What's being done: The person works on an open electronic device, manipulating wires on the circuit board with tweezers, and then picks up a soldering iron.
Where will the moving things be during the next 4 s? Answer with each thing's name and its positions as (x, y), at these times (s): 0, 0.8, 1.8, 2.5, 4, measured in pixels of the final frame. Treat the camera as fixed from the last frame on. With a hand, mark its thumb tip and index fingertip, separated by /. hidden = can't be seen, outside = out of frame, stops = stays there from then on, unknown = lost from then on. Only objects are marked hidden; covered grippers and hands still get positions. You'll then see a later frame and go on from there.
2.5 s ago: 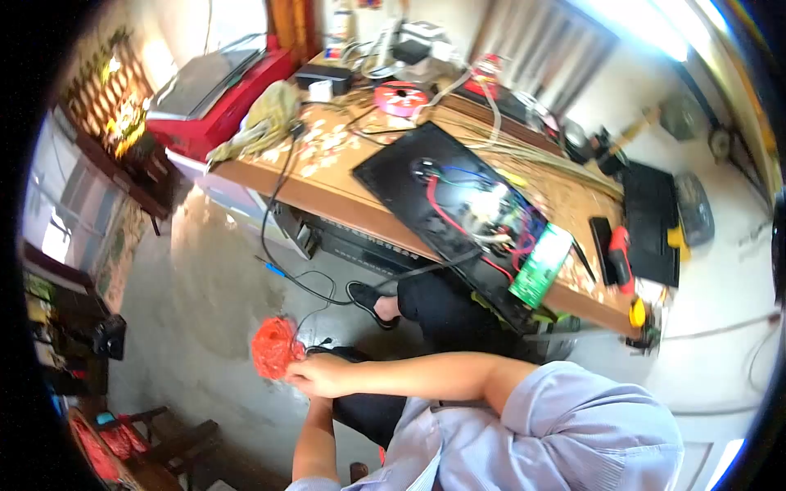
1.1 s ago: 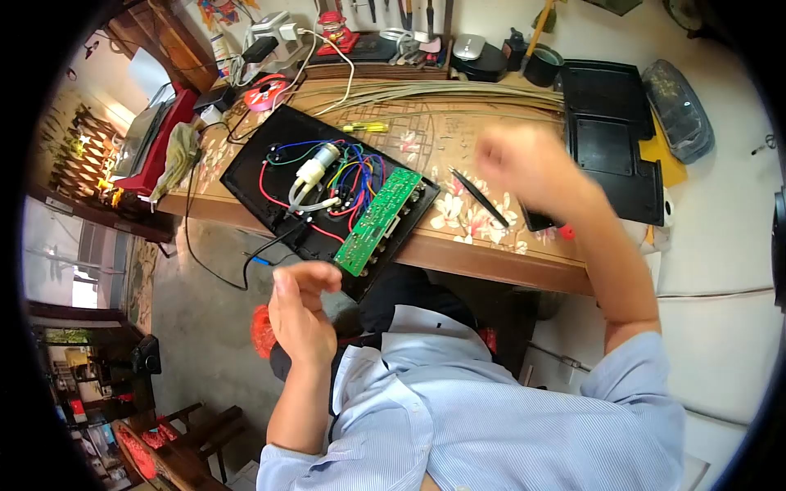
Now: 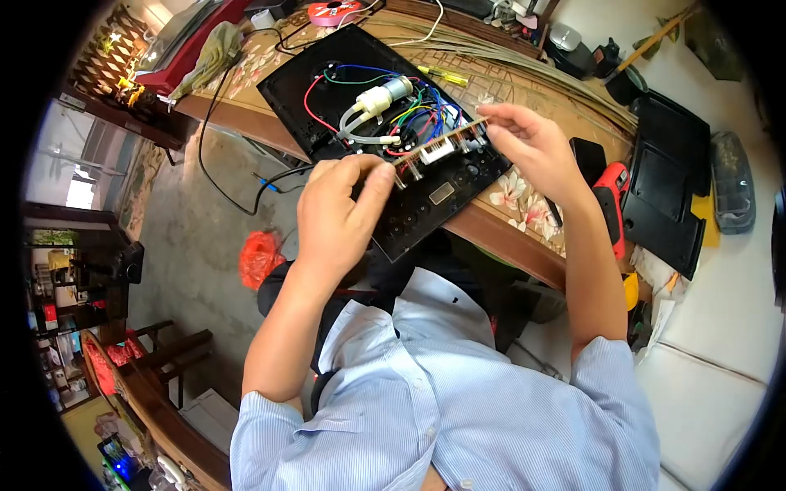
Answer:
green and yellow circuit board with display: (440, 144) (400, 114) (377, 114) (374, 122) (380, 118)
left hand: (387, 170)/(376, 171) (357, 119)/(362, 131) (381, 174)/(382, 155) (373, 170)/(381, 152) (380, 180)/(383, 164)
right hand: (493, 130)/(481, 113) (448, 76)/(445, 67) (377, 58)/(375, 42) (406, 130)/(404, 124) (395, 151)/(418, 143)

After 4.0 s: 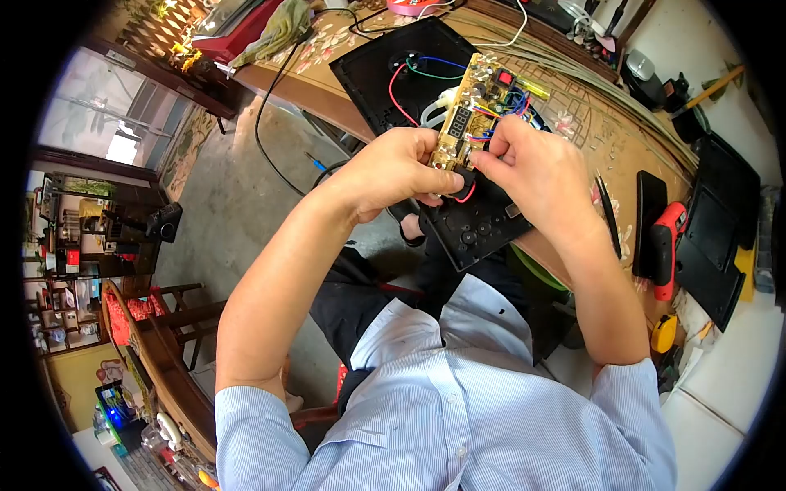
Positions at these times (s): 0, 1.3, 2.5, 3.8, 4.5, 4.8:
green and yellow circuit board with display: (468, 119) (473, 120) (474, 121) (476, 120) (482, 123) (484, 123)

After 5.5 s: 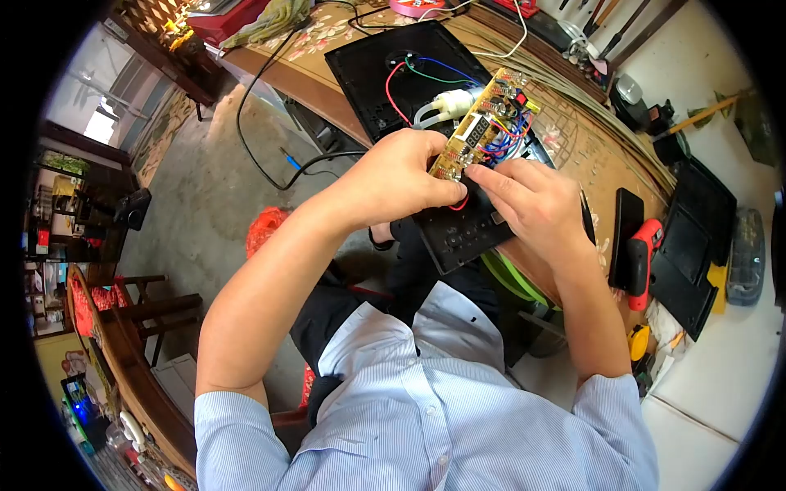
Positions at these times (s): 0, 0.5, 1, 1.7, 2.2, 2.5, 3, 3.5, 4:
green and yellow circuit board with display: (481, 126) (487, 131) (488, 134) (482, 130) (468, 119) stops
black tweezers: (588, 221) (588, 221) (588, 221) (588, 219) (587, 218) (604, 213) (633, 175) (565, 159) (541, 159)
left hand: (456, 192)/(454, 178) (461, 196)/(449, 181) (458, 198)/(456, 183) (456, 193)/(455, 180) (453, 173)/(452, 165) (452, 178)/(450, 171) (454, 172)/(453, 165) (459, 177)/(459, 160) (454, 180)/(456, 159)
right hand: (494, 192)/(476, 172) (483, 181)/(487, 169) (484, 175)/(501, 174) (505, 170)/(525, 168) (585, 230)/(598, 227) (600, 224)/(604, 222) (622, 164)/(601, 135) (536, 151)/(527, 135) (517, 159)/(507, 150)

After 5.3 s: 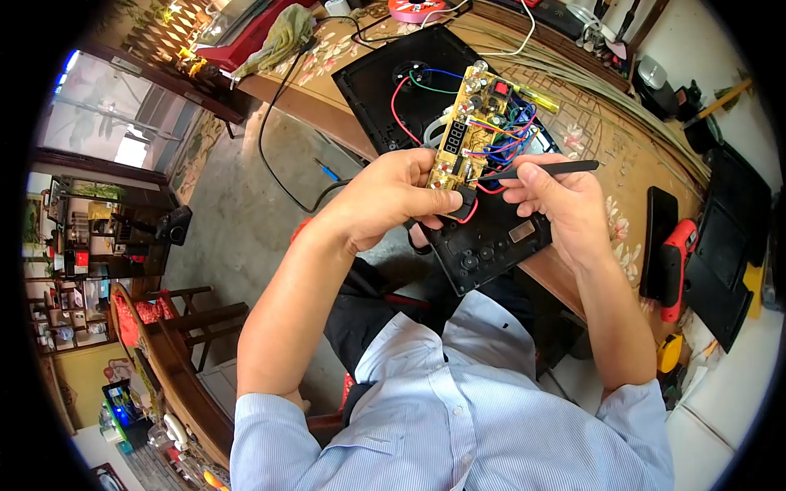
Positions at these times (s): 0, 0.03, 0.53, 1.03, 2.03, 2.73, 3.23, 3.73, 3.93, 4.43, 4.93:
green and yellow circuit board with display: (468, 135) (468, 135) (469, 135) (469, 135) hidden (469, 135) (467, 135) (470, 136) (471, 137) (474, 138) (484, 139)
black tweezers: (539, 171) (539, 170) (539, 169) (538, 170) (541, 187) (538, 218) (547, 202) (535, 220) (535, 221) (533, 222) (541, 215)
right hand: (526, 163)/(515, 163) (526, 163)/(515, 163) (528, 161)/(516, 162) (530, 163)/(519, 160) (518, 189)/(513, 173) (508, 216)/(508, 197) (519, 204)/(519, 188) (503, 215)/(507, 196) stops

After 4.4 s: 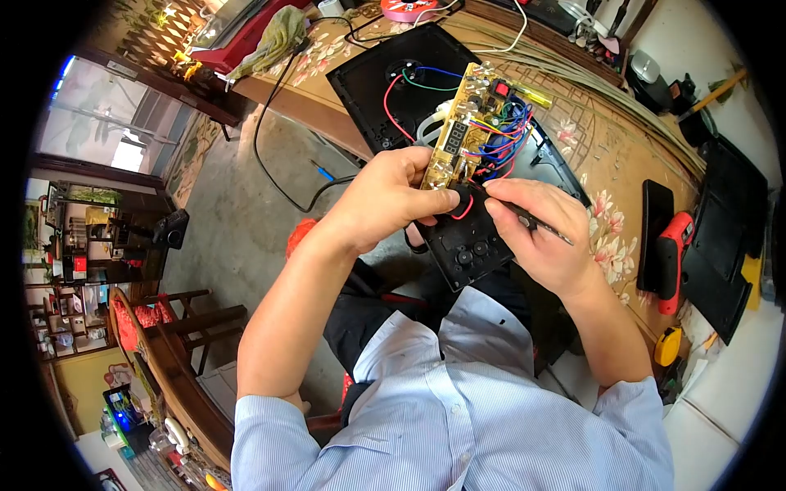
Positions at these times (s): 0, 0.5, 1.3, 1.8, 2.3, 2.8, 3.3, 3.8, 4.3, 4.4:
green and yellow circuit board with display: (465, 134) (476, 134) (467, 132) (463, 131) (463, 132) (464, 131) (463, 131) (488, 132) stops
black tweezers: (526, 215) (534, 208) (546, 197) (540, 181) (537, 179) (539, 168) (568, 174) (537, 175) (519, 184) (514, 185)
left hand: (456, 201)/(459, 181) (459, 197)/(460, 178) (463, 204)/(461, 179) (459, 197)/(460, 172) (461, 195)/(462, 169) (465, 193)/(462, 170) (464, 193)/(461, 168) (478, 203)/(467, 169) stops

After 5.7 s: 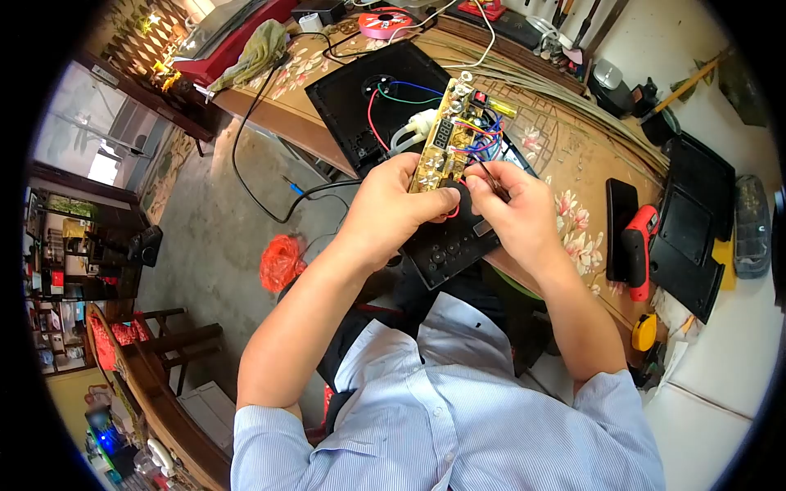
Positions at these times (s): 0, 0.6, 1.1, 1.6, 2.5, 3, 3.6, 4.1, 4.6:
green and yellow circuit board with display: (451, 137) (453, 138) (456, 140) (452, 139) (457, 141) (454, 141) (465, 131) stops
black tweezers: (494, 182) (495, 179) (487, 187) (487, 185) (487, 186) (479, 190) (500, 186) (512, 180) (512, 179)
left hand: (459, 196)/(454, 176) (456, 198)/(450, 177) (458, 198)/(451, 178) (456, 199)/(448, 178) (454, 201)/(448, 177) (456, 206)/(454, 176) (472, 203)/(456, 181) stops
right hand: (470, 184)/(471, 179) (470, 181)/(469, 185) (468, 188)/(473, 180) (467, 188)/(470, 181) (467, 188)/(471, 186) (460, 197)/(473, 181) (488, 186)/(489, 173) (492, 177)/(492, 174) (493, 173)/(490, 173)

